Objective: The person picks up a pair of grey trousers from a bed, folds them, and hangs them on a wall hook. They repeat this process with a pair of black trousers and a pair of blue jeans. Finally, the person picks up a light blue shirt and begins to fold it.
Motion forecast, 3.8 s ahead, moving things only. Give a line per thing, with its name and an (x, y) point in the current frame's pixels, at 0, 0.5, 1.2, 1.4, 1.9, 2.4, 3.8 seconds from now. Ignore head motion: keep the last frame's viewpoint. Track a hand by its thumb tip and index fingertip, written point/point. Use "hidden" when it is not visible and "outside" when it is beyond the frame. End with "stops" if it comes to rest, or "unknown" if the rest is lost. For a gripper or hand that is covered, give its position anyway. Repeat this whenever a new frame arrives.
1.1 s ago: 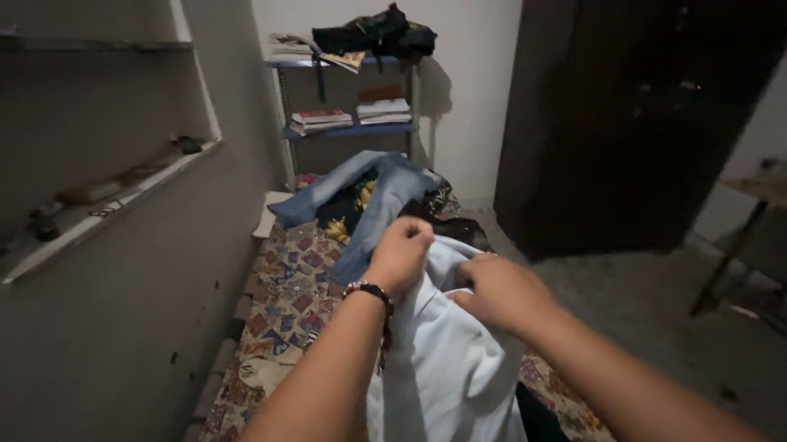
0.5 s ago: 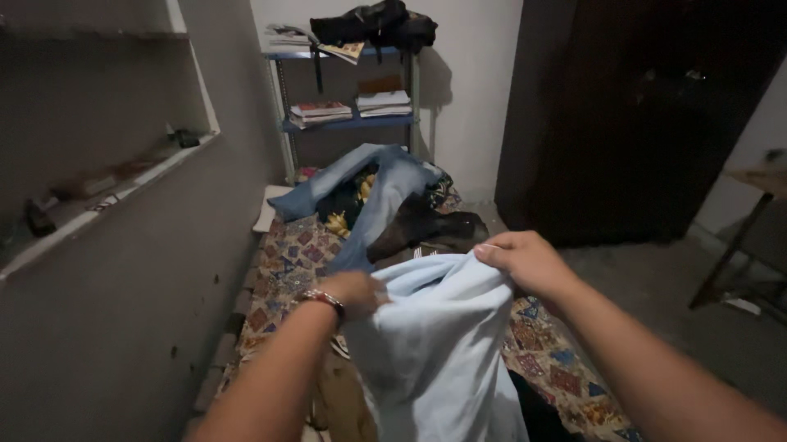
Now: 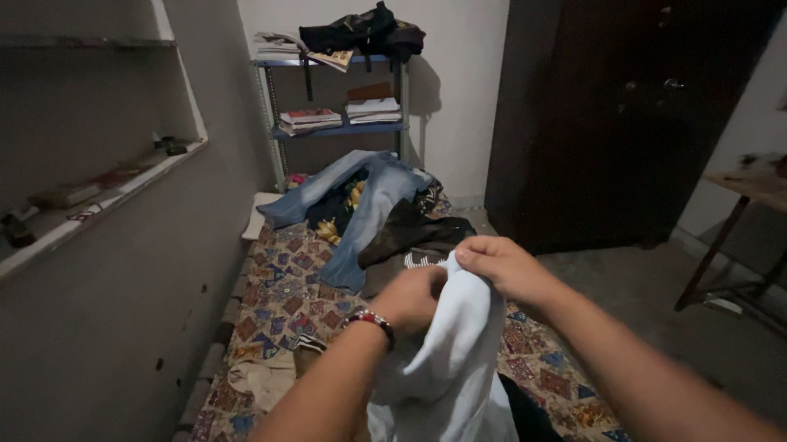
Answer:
light blue shirt: (448, 356) (465, 359) (452, 312) (460, 313) (452, 320) (489, 330) (477, 328)
left hand: (453, 299)/(448, 287) (431, 303)/(435, 298) (400, 204)/(394, 221) (424, 195)/(418, 211) (405, 232)/(406, 225) (461, 274)/(484, 265) (475, 297)/(446, 279)
right hand: (460, 251)/(453, 267) (477, 279)/(500, 286) (507, 209)/(510, 213) (518, 207)/(510, 228) (497, 233)/(495, 232) (521, 221)/(508, 237) (509, 215)/(507, 218)

